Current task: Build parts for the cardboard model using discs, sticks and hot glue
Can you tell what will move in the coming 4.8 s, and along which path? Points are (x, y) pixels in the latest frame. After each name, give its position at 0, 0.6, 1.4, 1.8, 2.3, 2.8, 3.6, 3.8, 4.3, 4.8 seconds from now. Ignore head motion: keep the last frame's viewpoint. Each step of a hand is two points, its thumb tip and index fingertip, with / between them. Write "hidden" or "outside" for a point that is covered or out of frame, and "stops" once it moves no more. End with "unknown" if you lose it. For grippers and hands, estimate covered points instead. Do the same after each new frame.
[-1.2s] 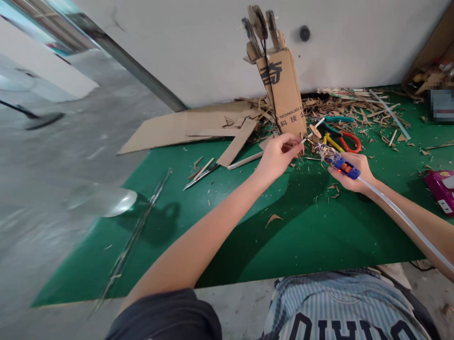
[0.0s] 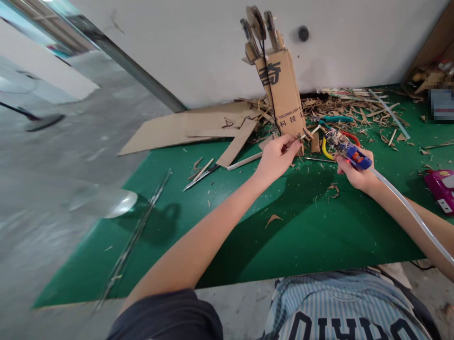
blue hot glue gun: (349, 151) (358, 143) (357, 144) (353, 144) (353, 144) (353, 143) (351, 144) (350, 144) (348, 144) (346, 145)
wooden stick with small cardboard disc: (293, 146) (290, 152) (291, 155) (290, 155) (291, 155) (293, 157) (294, 157) (295, 157) (298, 164) (296, 163)
left hand: (299, 142)/(296, 153) (306, 149)/(301, 160) (308, 153)/(306, 161) (305, 153)/(305, 158) (307, 151)/(299, 164) (311, 155)/(306, 162) (311, 156)/(312, 159) stops
right hand: (334, 157)/(340, 163) (343, 139)/(340, 150) (340, 139)/(339, 151) (337, 141)/(338, 153) (336, 141)/(337, 153) (336, 141)/(338, 152) (330, 147)/(337, 153) (330, 147)/(336, 153) (329, 149)/(336, 154) (327, 151)/(336, 157)

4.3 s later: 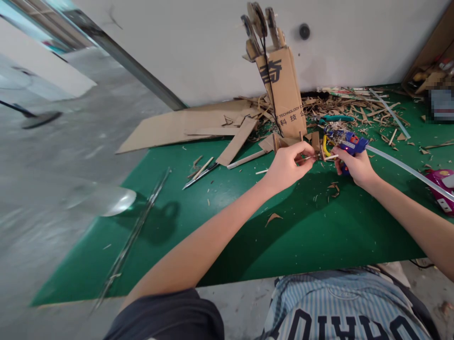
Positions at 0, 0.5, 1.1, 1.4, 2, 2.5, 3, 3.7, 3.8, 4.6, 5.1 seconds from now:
right hand: (329, 148)/(337, 153) (327, 150)/(336, 156) (327, 150)/(335, 155) (330, 146)/(336, 153) (322, 161)/(327, 153) (338, 144)/(337, 148) (330, 152)/(334, 153) (322, 164)/(326, 153) stops

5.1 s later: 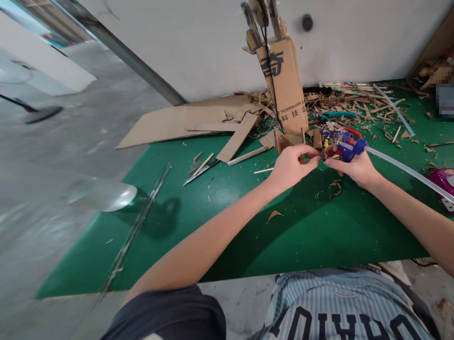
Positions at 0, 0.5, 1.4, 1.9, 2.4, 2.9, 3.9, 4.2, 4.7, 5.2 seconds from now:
blue hot glue gun: (348, 145) (349, 146) (348, 147) (349, 145) (352, 141) (353, 139) (352, 140) (359, 135) (352, 146) (348, 147)
wooden stick with small cardboard disc: (299, 162) (298, 163) (297, 163) (298, 161) (297, 159) (297, 160) (298, 160) (296, 154) (294, 148) (298, 150)
left hand: (319, 158)/(321, 162) (321, 157)/(321, 160) (320, 158)/(321, 162) (318, 156)/(320, 159) (316, 155)/(318, 155) (316, 155)/(326, 151) (316, 157)/(320, 149) (309, 150)/(307, 152) (304, 141)/(298, 143) (310, 146)/(300, 146)
right hand: (323, 163)/(326, 153) (323, 161)/(325, 153) (323, 162)/(325, 154) (322, 161)/(326, 154) (323, 155)/(330, 150) (327, 153)/(333, 150) (327, 152)/(333, 149) (341, 134)/(343, 138) (331, 150)/(336, 155) (329, 152)/(334, 158)

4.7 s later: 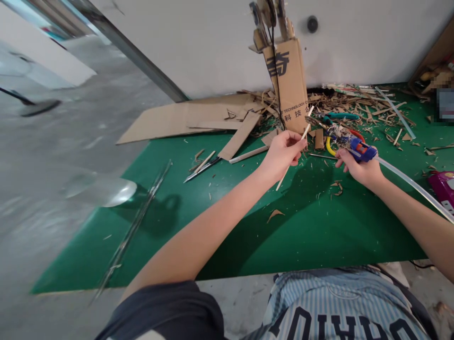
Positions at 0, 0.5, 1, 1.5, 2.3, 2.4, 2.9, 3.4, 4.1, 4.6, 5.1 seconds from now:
right hand: (333, 150)/(338, 156) (331, 152)/(336, 158) (332, 153)/(336, 157) (331, 153)/(339, 161) (330, 155)/(341, 162) (330, 155)/(342, 162) (330, 156)/(341, 163) (329, 156)/(341, 163) (329, 156)/(342, 164) (329, 157)/(344, 165) (329, 158)/(346, 166)

